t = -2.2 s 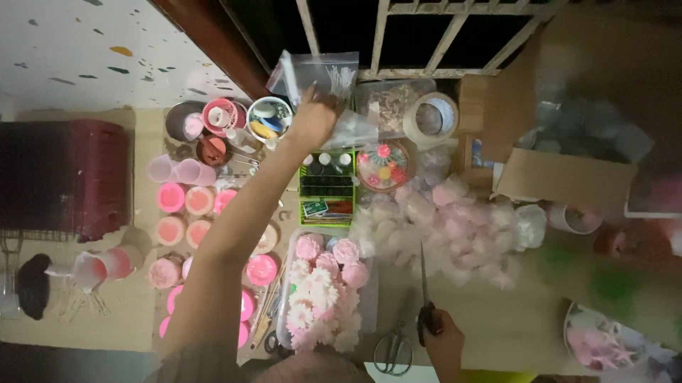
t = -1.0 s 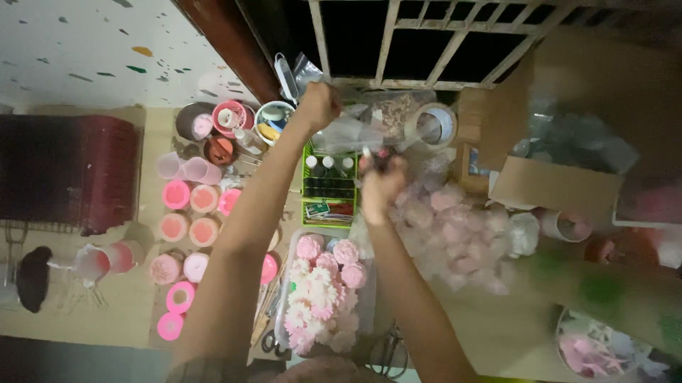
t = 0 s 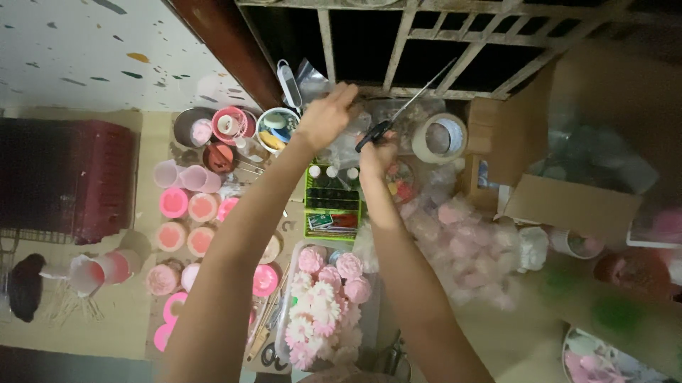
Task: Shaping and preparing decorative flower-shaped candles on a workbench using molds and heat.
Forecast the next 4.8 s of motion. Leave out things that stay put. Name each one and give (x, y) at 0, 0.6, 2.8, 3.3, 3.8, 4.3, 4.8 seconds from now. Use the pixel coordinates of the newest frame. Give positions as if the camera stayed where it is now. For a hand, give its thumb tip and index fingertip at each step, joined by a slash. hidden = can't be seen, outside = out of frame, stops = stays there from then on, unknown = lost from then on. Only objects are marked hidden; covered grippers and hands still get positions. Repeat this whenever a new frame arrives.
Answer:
black-handled scissors: (392, 120) (390, 118) hidden hidden hidden outside outside
clear zip bag of wicks: (318, 87) (317, 85) (307, 115) stops
left hand: (346, 113)/(359, 102) (340, 117)/(341, 112) outside unknown

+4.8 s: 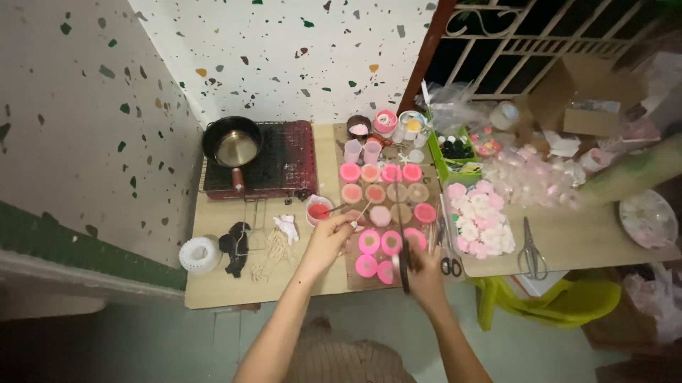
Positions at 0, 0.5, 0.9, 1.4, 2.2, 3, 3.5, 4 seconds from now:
black-handled scissors: (403, 247) (383, 277) (383, 280) (377, 312) (387, 346) (384, 300) (389, 298) (376, 316)
white candle wick: (362, 213) (342, 221) (341, 228) (322, 271) hidden (334, 251) (333, 252) (329, 270)
left hand: (353, 228)/(362, 221) (342, 227)/(347, 223) (342, 231)/(345, 226) (333, 259)/(347, 249) (330, 259)/(328, 243) (347, 232)/(346, 219) (334, 250)/(352, 238) (329, 268)/(347, 255)
right hand: (401, 260)/(405, 251) (380, 298)/(390, 290) (382, 299)/(388, 298) (378, 327)/(386, 329) (383, 338)/(385, 347) (383, 320)/(392, 319) (389, 319)/(397, 318) (378, 327)/(379, 328)

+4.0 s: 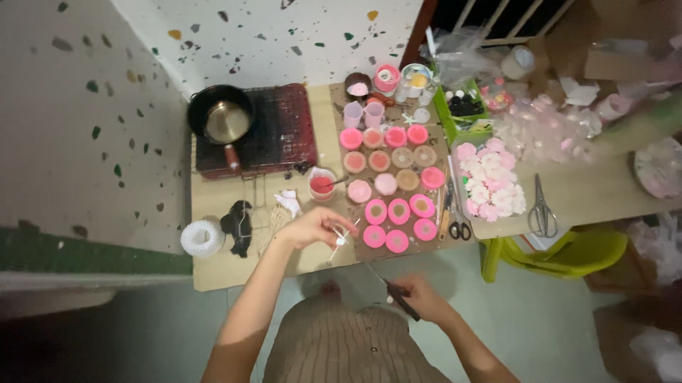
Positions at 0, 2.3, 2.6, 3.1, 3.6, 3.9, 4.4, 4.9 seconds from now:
black-handled scissors: (386, 283) (529, 198) (541, 198) stops
pink flower-shaped candle: (359, 191) (359, 191) (359, 191) (359, 191) (359, 191) (363, 188) (379, 185) (400, 185)
left hand: (338, 243)/(355, 229) (356, 71)/(384, 60) (385, 167)/(408, 163) (218, 255)/(224, 258) (367, 216)/(364, 208) (359, 198)/(350, 194) (372, 193)/(365, 193) (386, 201)/(376, 185)
right hand: (390, 296)/(391, 296) (538, 187)/(541, 185) (412, 184)/(406, 161) (339, 233)/(337, 231) (359, 247)/(360, 242) (422, 270)/(421, 264) (435, 210)/(442, 197) (416, 189)/(426, 174)

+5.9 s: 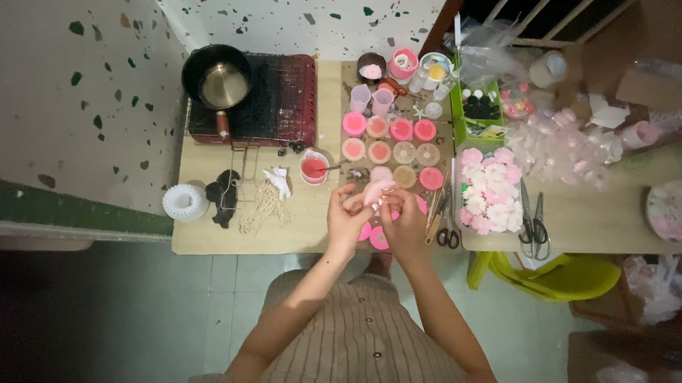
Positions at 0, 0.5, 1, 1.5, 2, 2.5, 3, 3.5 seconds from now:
pink flower-shaped candle: (377, 193) (378, 196) (382, 210) (388, 216) (510, 374) outside outside outside
left hand: (370, 207)/(353, 187) (373, 213)/(356, 188) (375, 230)/(374, 211) (378, 233)/(381, 215) (491, 364)/(500, 352) outside outside outside
right hand: (383, 202)/(393, 192) (382, 204)/(394, 186) (379, 221)/(391, 197) (388, 226)/(397, 208) (511, 380)/(537, 380) outside outside outside

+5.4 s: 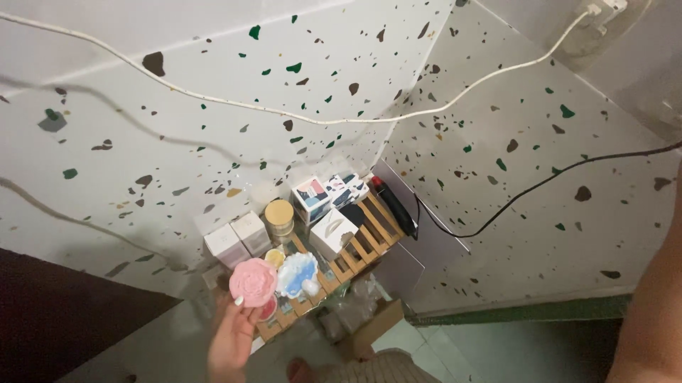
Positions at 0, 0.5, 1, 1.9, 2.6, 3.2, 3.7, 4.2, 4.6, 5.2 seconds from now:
pink flower-shaped candle: (254, 282) (260, 270) (248, 278) (302, 282) (327, 313) (329, 379) outside outside outside outside
black corded heat gun: (393, 206) (393, 206) (393, 206) (395, 193) (468, 231) outside outside outside outside outside
left hand: (238, 300)/(241, 281) (246, 289)/(246, 271) (232, 299)/(236, 282) (297, 306)/(295, 291) (327, 342)/(317, 329) outside outside outside outside outside

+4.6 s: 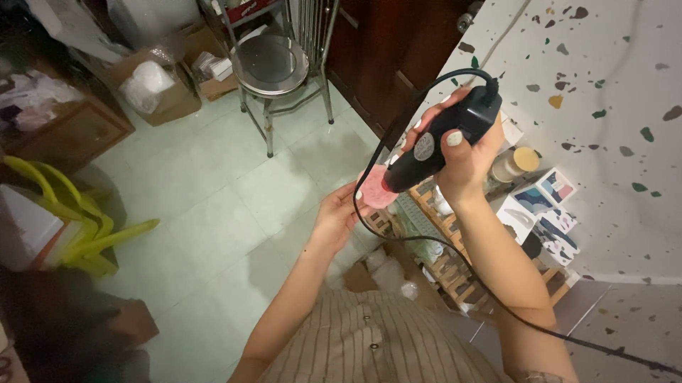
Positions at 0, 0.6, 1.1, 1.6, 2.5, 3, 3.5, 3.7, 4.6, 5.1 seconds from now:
right hand: (453, 135)/(450, 102) (455, 133)/(451, 101) (457, 132)/(453, 100) (453, 130)/(448, 98) (445, 130)/(441, 100) (444, 129)/(441, 99) (438, 121)/(438, 95) stops

